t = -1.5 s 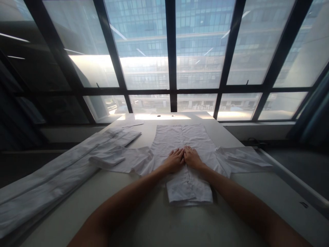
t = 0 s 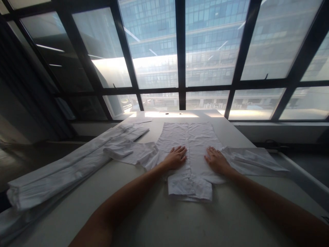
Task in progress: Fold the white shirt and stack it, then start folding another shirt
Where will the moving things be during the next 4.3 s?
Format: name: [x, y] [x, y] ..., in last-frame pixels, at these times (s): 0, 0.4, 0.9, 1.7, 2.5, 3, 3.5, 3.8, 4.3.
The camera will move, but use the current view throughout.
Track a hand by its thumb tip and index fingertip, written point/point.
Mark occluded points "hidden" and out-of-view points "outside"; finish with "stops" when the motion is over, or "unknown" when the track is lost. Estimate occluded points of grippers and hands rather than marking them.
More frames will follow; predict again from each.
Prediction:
left hand: [186, 157]/[188, 149] [192, 160]/[196, 151] [193, 162]/[196, 154] [195, 162]/[198, 154] [172, 159]/[172, 151] [172, 159]/[172, 151] [181, 164]/[185, 155] [181, 167]/[185, 157] [181, 169]/[185, 158]
right hand: [207, 156]/[207, 149] [199, 160]/[191, 149] [199, 160]/[196, 152] [195, 162]/[192, 153] [202, 157]/[203, 150] [201, 159]/[202, 150] [194, 160]/[192, 152] [194, 164]/[192, 155] [202, 155]/[203, 149]

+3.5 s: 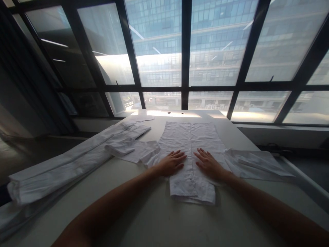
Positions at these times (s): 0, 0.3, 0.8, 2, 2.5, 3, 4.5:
left hand: [183, 164]/[187, 155] [183, 168]/[187, 158] [183, 169]/[187, 159] [179, 163]/[183, 154] [180, 171]/[184, 160] [180, 163]/[183, 155] [181, 165]/[184, 156]
right hand: [196, 161]/[194, 153] [196, 166]/[194, 155] [204, 157]/[205, 151] [201, 158]/[199, 150] [201, 163]/[198, 155] [202, 163]/[199, 155] [211, 155]/[210, 149]

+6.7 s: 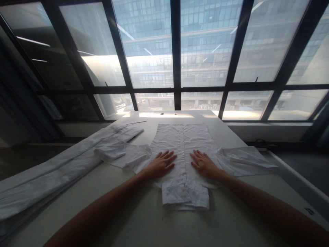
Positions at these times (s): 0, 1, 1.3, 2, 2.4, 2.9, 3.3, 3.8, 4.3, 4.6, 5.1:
left hand: [174, 165]/[177, 156] [182, 176]/[186, 161] unknown
right hand: [192, 163]/[190, 154] [188, 165]/[186, 155] [189, 163]/[187, 155] [199, 154]/[199, 148] [199, 154]/[199, 148] [199, 155]/[199, 148] [200, 158]/[200, 150] [177, 154]/[177, 147] [202, 140]/[204, 136] stops

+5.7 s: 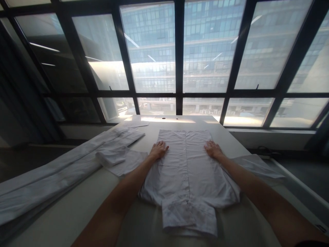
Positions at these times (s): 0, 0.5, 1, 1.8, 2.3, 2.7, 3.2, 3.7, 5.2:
white button-up shirt: [187, 165] [187, 166] [188, 167] [187, 167] [188, 172] stops
left hand: [168, 147]/[166, 143] [168, 147]/[165, 143] [168, 147]/[166, 143] [182, 148]/[183, 144] [181, 157]/[185, 151] [176, 142]/[177, 138] [175, 140]/[176, 137] [176, 141]/[176, 137] [187, 142]/[187, 137]
right hand: [205, 146]/[207, 142] [180, 147]/[179, 142] [192, 140]/[191, 137] [180, 153]/[179, 146] [182, 162]/[180, 153] [182, 162]/[180, 153] [181, 159]/[180, 152] [181, 141]/[181, 137] [186, 139]/[185, 137]

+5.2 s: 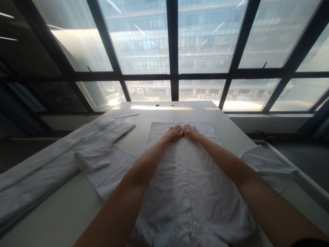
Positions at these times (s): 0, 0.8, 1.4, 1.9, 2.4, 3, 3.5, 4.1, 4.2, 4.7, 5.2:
left hand: [184, 133]/[184, 127] [181, 135]/[183, 128] [184, 137]/[185, 132] [186, 138]/[185, 132] [184, 134]/[184, 129] [179, 133]/[179, 136] [178, 135]/[179, 136] [178, 135]/[180, 137] [178, 135]/[179, 137] [177, 133]/[177, 130] [161, 133]/[160, 130]
right hand: [183, 130]/[182, 127] [188, 130]/[186, 128] [184, 135]/[184, 131] [200, 132]/[201, 128] [200, 132]/[202, 128] [200, 132]/[201, 129] [200, 132]/[201, 129] [199, 140]/[199, 134] [204, 138]/[204, 133] stops

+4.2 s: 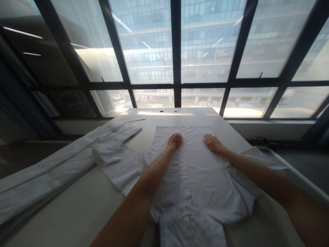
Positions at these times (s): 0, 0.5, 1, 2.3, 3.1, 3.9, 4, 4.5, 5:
left hand: [181, 137]/[182, 139] [179, 135]/[179, 133] [165, 135]/[164, 132] [196, 152]/[196, 146] [196, 152]/[196, 146] [183, 145]/[183, 140] stops
right hand: [204, 140]/[204, 135] [204, 139]/[204, 135] [204, 140]/[204, 135] [200, 139]/[199, 135] [202, 140]/[203, 136] [202, 141]/[202, 137] [204, 140]/[204, 136] [188, 152]/[187, 144] [204, 160]/[202, 151]

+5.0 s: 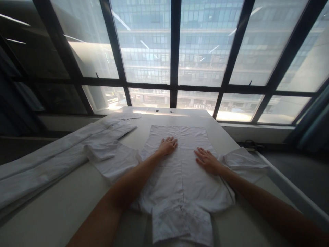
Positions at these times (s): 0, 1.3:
right hand: [197, 159]/[195, 151] [224, 162]/[218, 155]

